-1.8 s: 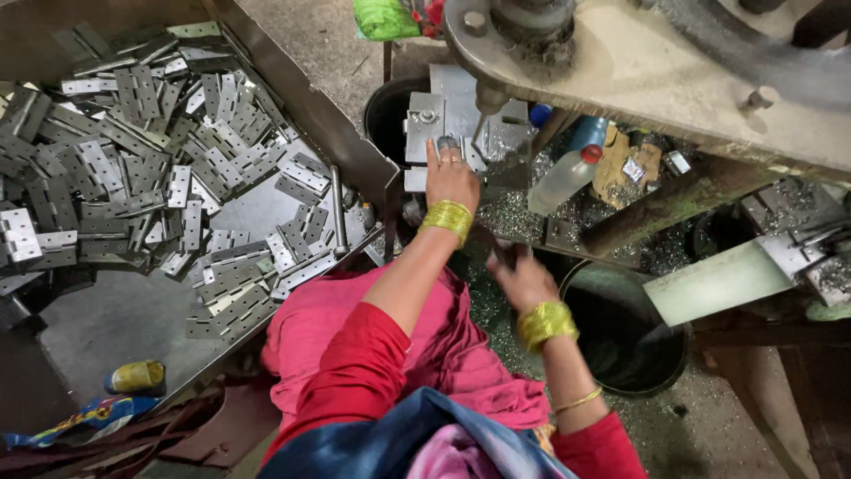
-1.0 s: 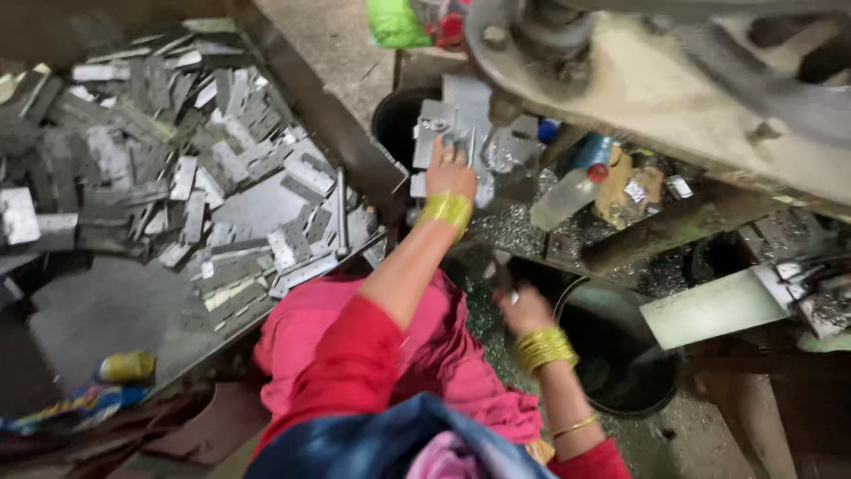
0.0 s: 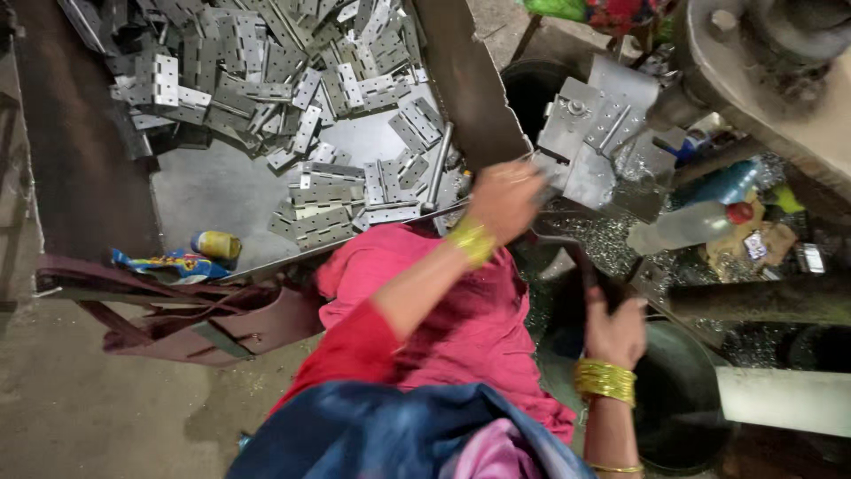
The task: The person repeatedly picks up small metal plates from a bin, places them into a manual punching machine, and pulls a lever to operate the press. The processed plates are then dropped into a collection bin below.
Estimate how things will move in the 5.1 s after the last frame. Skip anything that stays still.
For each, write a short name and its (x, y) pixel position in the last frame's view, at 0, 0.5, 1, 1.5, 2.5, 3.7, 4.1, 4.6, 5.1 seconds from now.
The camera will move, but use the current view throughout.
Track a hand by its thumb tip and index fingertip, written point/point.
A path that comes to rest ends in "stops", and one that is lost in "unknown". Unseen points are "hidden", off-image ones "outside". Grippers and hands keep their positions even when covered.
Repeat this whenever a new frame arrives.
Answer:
dark metal press lever: (585, 270) (588, 244) (582, 239) (585, 245) (570, 276) (553, 287) (559, 291) (568, 279) (602, 233)
small stack of steel hinges: (383, 184) (375, 167) (532, 170) (570, 173) (582, 158) (588, 135) (594, 120) (602, 116) (605, 113)
left hand: (533, 192)/(537, 174) (383, 175)/(381, 165) (509, 177)/(516, 167) (563, 205)/(555, 193) (576, 193)/(564, 185) (577, 173)/(572, 161) (580, 157)/(578, 146) (578, 149)/(580, 131) (580, 147)/(589, 123)
right hand: (589, 286)/(622, 293) (608, 245)/(627, 244) (596, 258)/(613, 259) (586, 261)/(602, 258) (555, 293)/(571, 296) (546, 292)/(563, 297) (546, 296)/(563, 302) (555, 291)/(578, 290) (613, 242)/(630, 238)

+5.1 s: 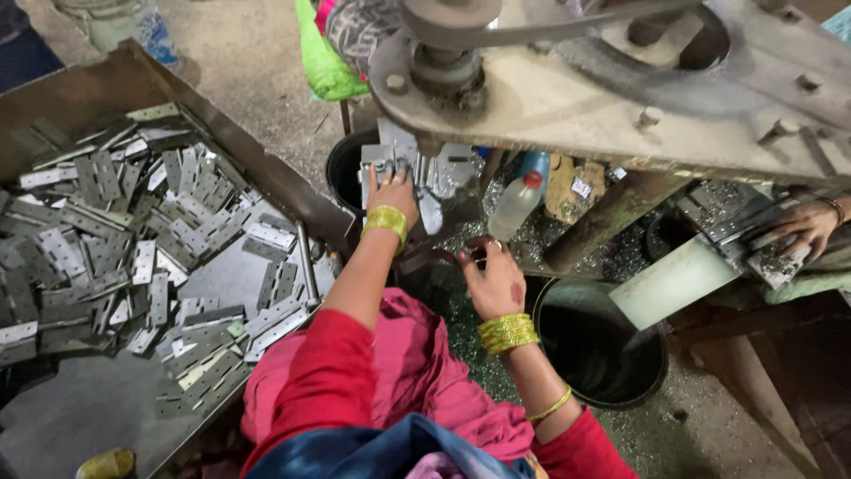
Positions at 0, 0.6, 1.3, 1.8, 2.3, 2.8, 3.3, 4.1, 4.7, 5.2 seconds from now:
dark metal press lever: (452, 253) (461, 259) (455, 270) (474, 288) (472, 314) (472, 308) (478, 298) (449, 255) (458, 252) (446, 256)
small stack of steel hinges: (406, 166) (435, 175) (412, 192) (415, 198) (412, 188) (406, 178) (410, 161) hidden hidden hidden
small stack of steel hinges: hidden hidden (277, 280) (277, 280) (277, 280) (277, 280) (277, 280) (277, 280) (274, 269) (357, 248)
left hand: (411, 195)/(408, 175) (440, 205)/(440, 191) (429, 215)/(418, 210) (429, 227)/(417, 222) (431, 216)/(421, 209) (419, 211)/(414, 202) (426, 192)/(415, 177) (276, 281)/(245, 270) (279, 268)/(265, 272) (351, 254)/(350, 239)
right hand: (462, 255)/(475, 244) (467, 250)/(476, 244) (460, 294)/(478, 283) (466, 316)/(482, 308) (466, 316)/(483, 311) (465, 317)/(485, 310) (473, 318)/(493, 314) (469, 244)/(482, 239) (473, 239)/(490, 236) (466, 254)/(478, 249)

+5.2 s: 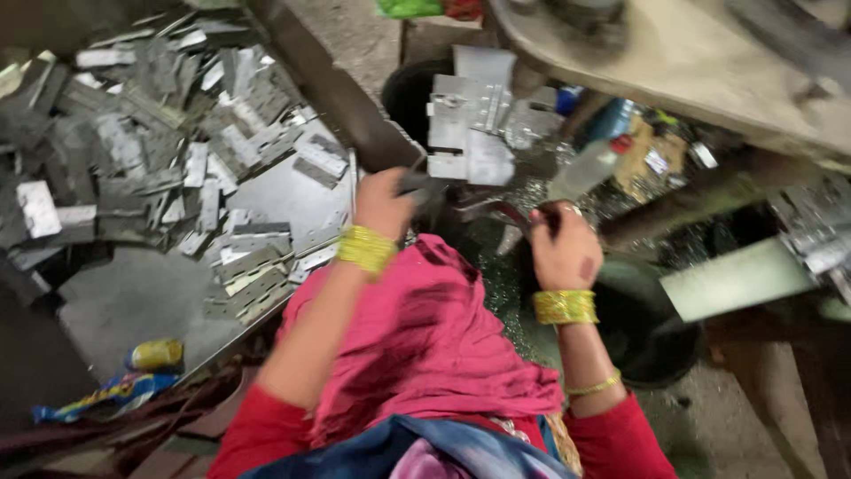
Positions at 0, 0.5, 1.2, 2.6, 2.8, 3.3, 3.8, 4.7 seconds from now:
dark metal press lever: (512, 213) (511, 219) (508, 273) (495, 269) (503, 233) (500, 231) (511, 233) (507, 225)
small stack of steel hinges: (423, 189) (476, 149) (480, 136) (465, 111) (469, 121) (453, 169) (497, 160) (479, 160)
left hand: (411, 194)/(411, 178) (488, 176)/(473, 159) (487, 162)/(474, 148) (451, 144)/(456, 124) (448, 153)/(453, 132) (449, 211)/(447, 193) (502, 171)/(493, 168) (478, 186)/(472, 173)
right hand: (535, 215)/(548, 212) (519, 234)/(535, 224) (502, 278)/(526, 275) (492, 291)/(507, 290) (499, 257)/(515, 257) (512, 236)/(522, 239) (519, 233)/(532, 230) (507, 238)/(524, 233)

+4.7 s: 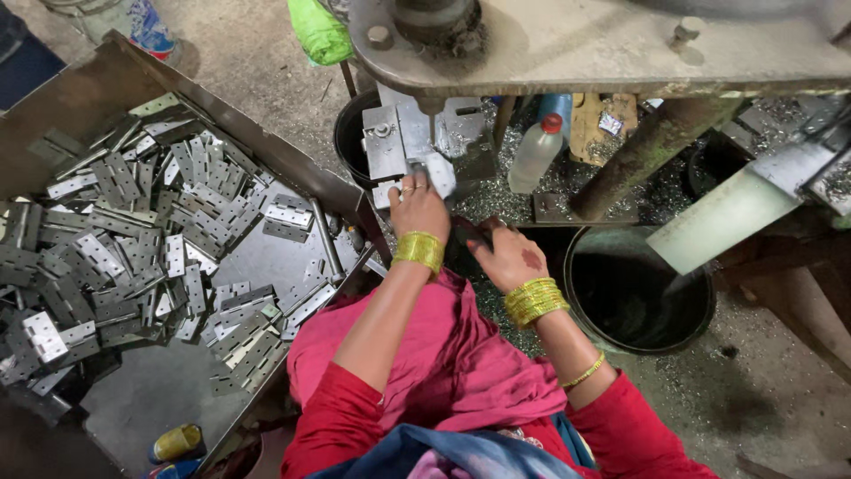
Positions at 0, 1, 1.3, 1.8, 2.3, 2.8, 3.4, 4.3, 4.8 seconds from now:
dark metal press lever: (468, 229) (498, 255) (499, 271) (505, 260) (486, 220) (490, 207) (478, 200) (465, 229) (470, 232)
small stack of steel hinges: (422, 176) (414, 142) (415, 135) (408, 129) hidden hidden hidden hidden hidden
open steel hinge: (287, 218) (287, 218) (287, 218) (287, 218) (268, 191) (284, 266) hidden hidden hidden
small stack of steel hinges: hidden hidden hidden hidden hidden hidden (250, 265) (494, 261) (488, 254)
left hand: (433, 199)/(426, 188) (429, 170)/(425, 168) (431, 165)/(425, 151) (426, 160)/(419, 143) (296, 201)/(292, 190) (219, 285)/(186, 291) (253, 272)/(255, 267) (474, 273)/(471, 252) (469, 272)/(466, 258)
right hand: (470, 242)/(488, 231) (495, 278)/(511, 270) (492, 280)/(509, 276) (501, 279)/(523, 270) (506, 207)/(524, 203) (515, 187)/(520, 186) (499, 178)/(513, 172) (498, 253)/(493, 240) (497, 263)/(495, 258)

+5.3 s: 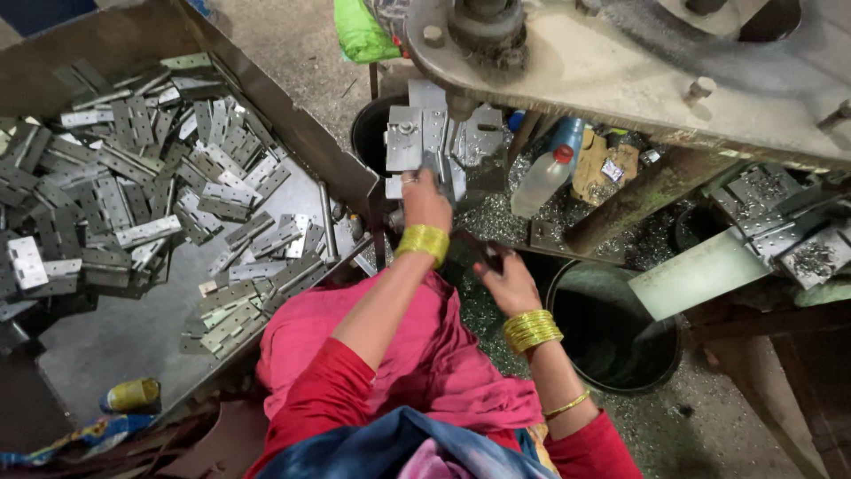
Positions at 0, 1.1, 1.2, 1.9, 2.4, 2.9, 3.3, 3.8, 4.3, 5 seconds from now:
dark metal press lever: (471, 245) (488, 281) (487, 266) (484, 278) (488, 266) (471, 240) (475, 245) (473, 250) (484, 267) (485, 284)
small stack of steel hinges: (433, 173) (436, 157) (436, 147) (432, 134) (434, 132) (438, 187) (453, 167) (437, 169) (435, 169) (435, 150)
left hand: (436, 194)/(436, 178) (453, 183)/(447, 180) (448, 178)/(443, 176) (444, 166)/(442, 152) (441, 160)/(438, 149) (436, 222)/(435, 197) (467, 178)/(456, 165) (451, 196)/(439, 188) (450, 194)/(438, 192) (448, 178)/(438, 171)
right hand: (477, 267)/(492, 244) (482, 291)/(500, 290) (485, 289)/(505, 292) (484, 292)/(503, 296) (480, 284)/(499, 281) (470, 257)/(488, 246) (476, 258)/(488, 247) (472, 272)/(494, 259) (481, 284)/(497, 282) (481, 288)/(499, 287)

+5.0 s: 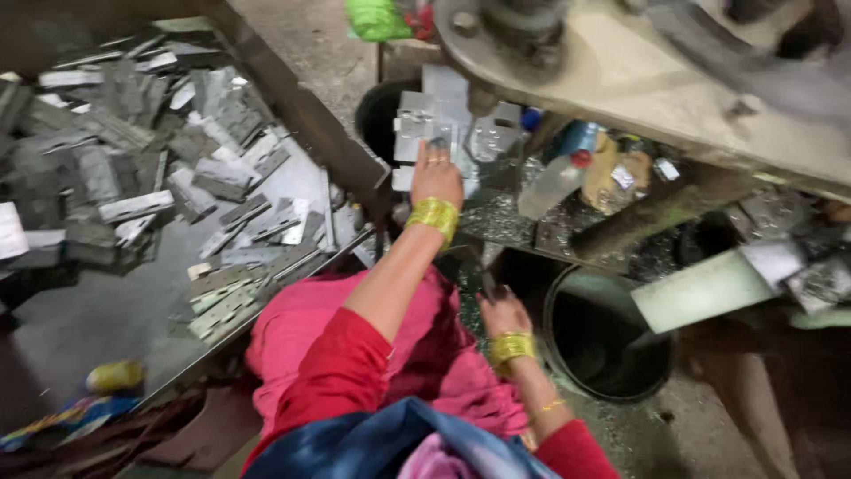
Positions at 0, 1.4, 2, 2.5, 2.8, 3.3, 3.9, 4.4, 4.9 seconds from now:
dark metal press lever: (487, 283) (491, 264) (497, 235) (497, 235) (497, 235) (483, 235) (489, 266) (486, 290) (488, 285)
small stack of steel hinges: hidden (270, 217) (399, 241) (433, 222) (433, 222) (445, 182) (447, 163) (448, 148) (445, 138)
left hand: (457, 173)/(446, 164) (285, 219)/(281, 209) (389, 253)/(388, 239) (425, 220)/(428, 211) (423, 213)/(426, 208) (457, 207)/(448, 192) (457, 195)/(446, 193) (462, 176)/(449, 165) (450, 162)/(447, 155)
right hand: (482, 287)/(499, 286) (487, 292)/(501, 277) (404, 281)/(414, 237) (440, 240)/(438, 226) (450, 229)/(444, 216) (489, 249)/(495, 259) (486, 301)/(500, 291) (481, 295)/(500, 295) (480, 301)/(492, 295)

